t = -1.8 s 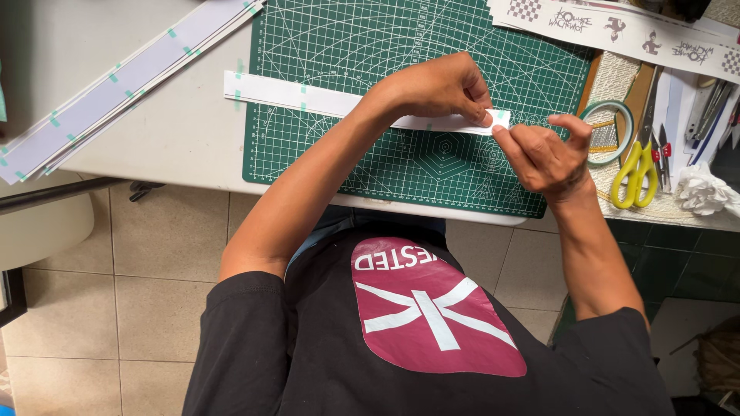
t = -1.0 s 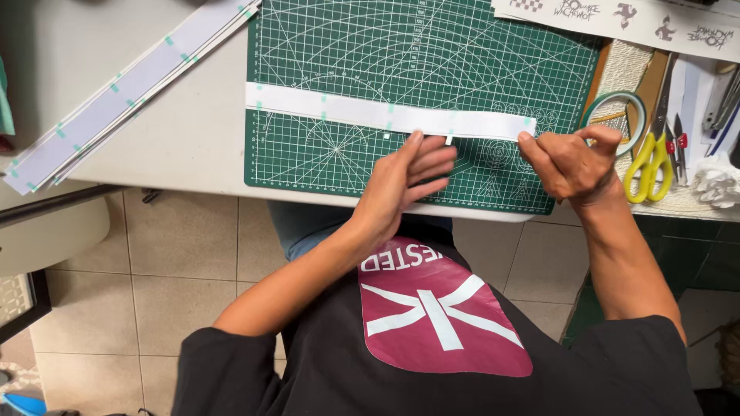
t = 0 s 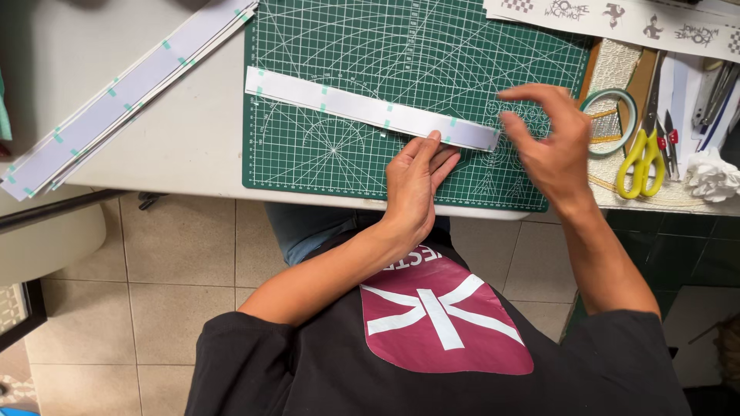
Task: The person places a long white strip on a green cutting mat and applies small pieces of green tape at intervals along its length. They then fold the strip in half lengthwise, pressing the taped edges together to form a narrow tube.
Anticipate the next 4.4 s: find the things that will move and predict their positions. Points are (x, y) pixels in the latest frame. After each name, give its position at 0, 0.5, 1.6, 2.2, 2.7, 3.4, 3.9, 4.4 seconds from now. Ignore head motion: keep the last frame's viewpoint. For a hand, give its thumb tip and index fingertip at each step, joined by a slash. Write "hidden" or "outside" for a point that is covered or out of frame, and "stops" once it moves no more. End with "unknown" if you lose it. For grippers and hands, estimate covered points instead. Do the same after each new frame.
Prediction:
long white strip with green tape tabs: (379, 113) (383, 113) (388, 114) (393, 110) (396, 114) (394, 112) stops
left hand: (433, 134)/(449, 133) (443, 137)/(453, 136) (446, 139)/(457, 136) (453, 152)/(454, 144) (450, 108)/(452, 87) (449, 121)/(450, 111) (445, 116)/(444, 103) (448, 112)/(445, 104)
right hand: (503, 116)/(509, 104) (461, 125)/(463, 118) (464, 129)/(462, 120) (461, 124)/(463, 126) (459, 124)/(463, 128) (475, 115)/(478, 90) (459, 125)/(461, 120) (448, 136)/(455, 129)

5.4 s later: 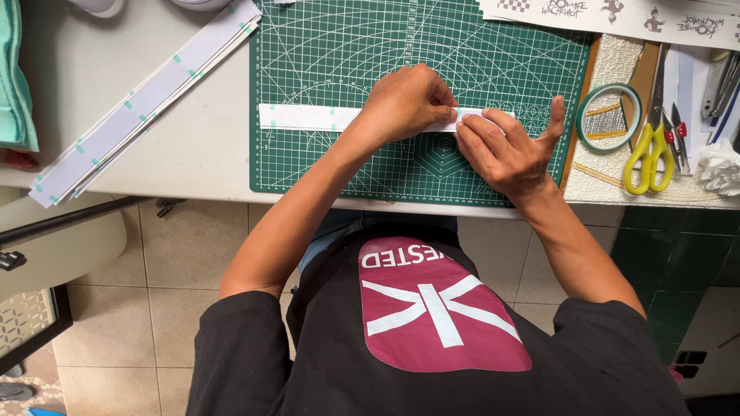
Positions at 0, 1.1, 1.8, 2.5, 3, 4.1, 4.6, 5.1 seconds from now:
long white strip with green tape tabs: (394, 119) (398, 125) (403, 130) (409, 132) (402, 132) stops
left hand: (452, 114)/(448, 106) (456, 115)/(451, 108) (446, 184)/(464, 192) (388, 134)/(404, 132) (390, 135)/(395, 128) (397, 137)/(397, 128) stops
right hand: (458, 130)/(461, 129) (460, 130)/(466, 126) (470, 131)/(472, 131) (469, 157)/(484, 138) (412, 130)/(412, 99) (415, 132)/(414, 126) stops

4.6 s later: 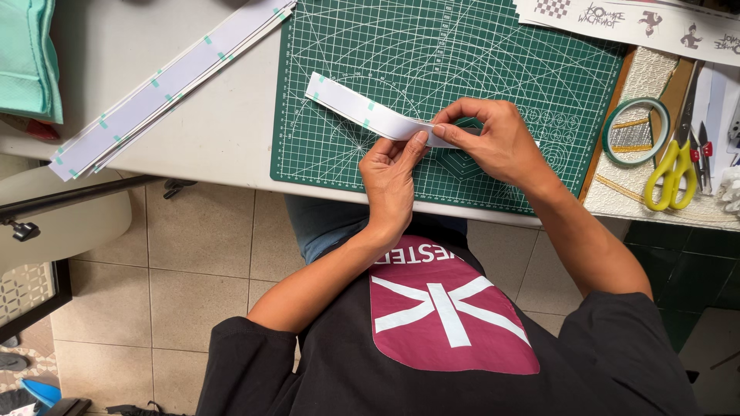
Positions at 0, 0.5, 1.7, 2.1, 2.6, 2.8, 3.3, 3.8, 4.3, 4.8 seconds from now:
long white strip with green tape tabs: (421, 131) (422, 130) (439, 129) (445, 131) (440, 133) (439, 133) (439, 131) (441, 135) stops
left hand: (420, 137)/(422, 128) (418, 134)/(421, 126) (433, 130)/(439, 116) (444, 129)/(443, 119) (438, 127)/(444, 114) (441, 127)/(445, 114) (443, 126)/(447, 115) (441, 129)/(446, 118) (443, 126)/(446, 118) (444, 131)/(450, 122)
right hand: (437, 130)/(435, 125) (438, 131)/(436, 125) (449, 124)/(450, 109) (459, 127)/(462, 120) (449, 144)/(453, 138) (446, 147)/(452, 139) (445, 141)/(452, 136) (456, 136)/(455, 142) (458, 146)/(462, 139) (465, 151)/(448, 153)

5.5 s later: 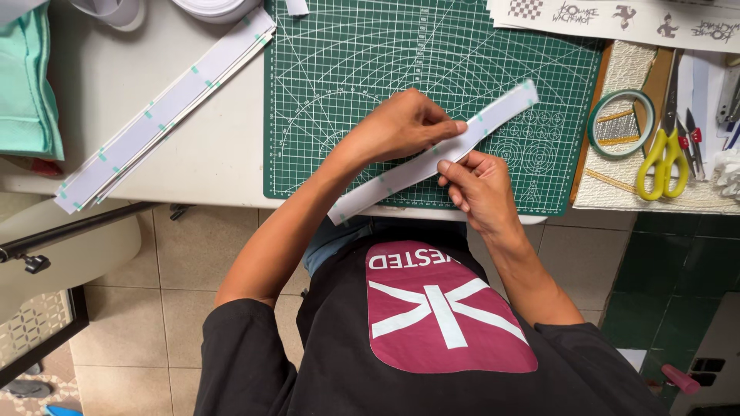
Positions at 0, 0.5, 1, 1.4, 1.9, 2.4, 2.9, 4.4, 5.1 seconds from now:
long white strip with green tape tabs: (438, 156) (429, 95) (371, 61) (373, 72) (380, 77) (384, 81) (383, 80) (387, 80) (394, 82)
left hand: (462, 129)/(453, 134) (425, 50)/(432, 44) (344, 38)/(348, 34) (345, 50)/(354, 47) (420, 125)/(427, 120) (428, 130)/(434, 123) (431, 131)/(436, 125) (435, 132)/(440, 127) (424, 124)/(440, 128)
right hand: (444, 164)/(442, 168) (476, 121)/(434, 112) (421, 137)/(425, 91) (426, 141)/(425, 102) (432, 147)/(442, 96) (448, 138)/(454, 125) (450, 134)/(451, 121) (446, 130)/(447, 126) (448, 135)/(450, 135)

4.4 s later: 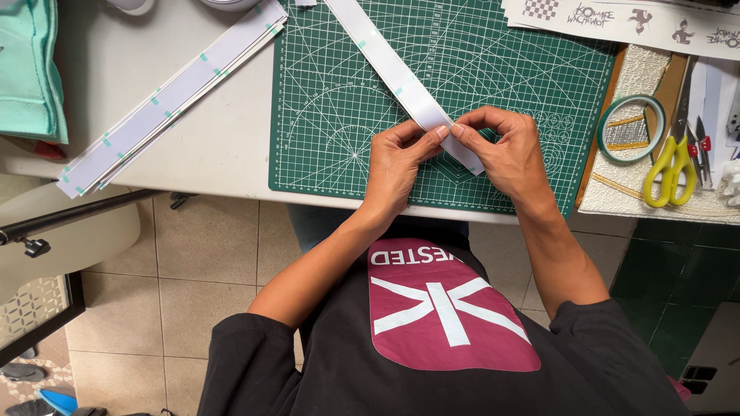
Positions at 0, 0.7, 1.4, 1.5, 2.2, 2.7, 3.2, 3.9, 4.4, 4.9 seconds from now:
long white strip with green tape tabs: (397, 76) (403, 79) (407, 84) (409, 89) (413, 139) (411, 136) (412, 134) (412, 136) (414, 138) (414, 125)
left hand: (442, 130)/(447, 126) (432, 122)/(447, 126) (439, 134)/(438, 151) (444, 138)/(434, 143) (470, 140)/(467, 135) (465, 129)/(466, 122) (463, 122)/(465, 115) (463, 123)/(466, 114) (464, 129)/(466, 123) (459, 106)/(465, 98)
right hand: (454, 129)/(454, 125) (455, 134)/(457, 134) (459, 137)/(459, 129) (464, 140)/(462, 130) (479, 135)/(484, 118) (477, 135)/(479, 125) (470, 145)/(479, 134) (472, 134)/(475, 133) (475, 137)/(473, 143) (494, 140)/(484, 134)

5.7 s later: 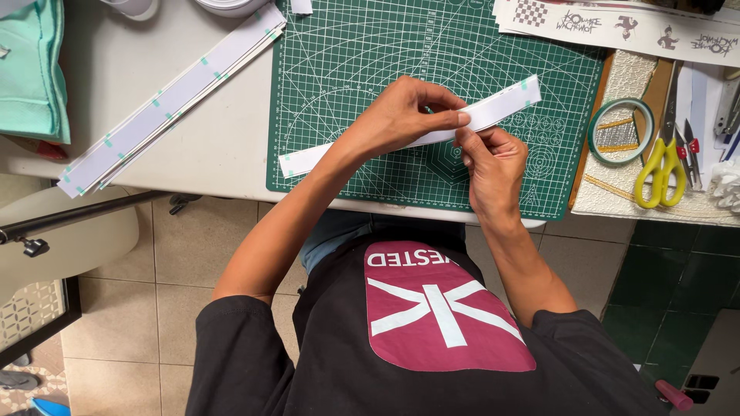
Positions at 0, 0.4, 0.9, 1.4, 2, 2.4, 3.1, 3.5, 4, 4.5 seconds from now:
left hand: (463, 119)/(465, 109) (491, 106)/(493, 98) (492, 106)/(491, 99) (496, 120)/(490, 115) (502, 107)/(496, 107) (499, 101)/(494, 104) (497, 99)/(496, 100) (498, 105)/(497, 101) (497, 109)/(496, 104) (496, 111)/(496, 106)
right hand: (462, 131)/(458, 131) (455, 140)/(452, 141) (519, 112)/(518, 106) (519, 112)/(514, 112) (511, 116)/(509, 112) (518, 116)/(515, 107) (514, 119)/(507, 108) (513, 119)/(507, 108) (512, 119)/(505, 110) (506, 118)/(505, 113)

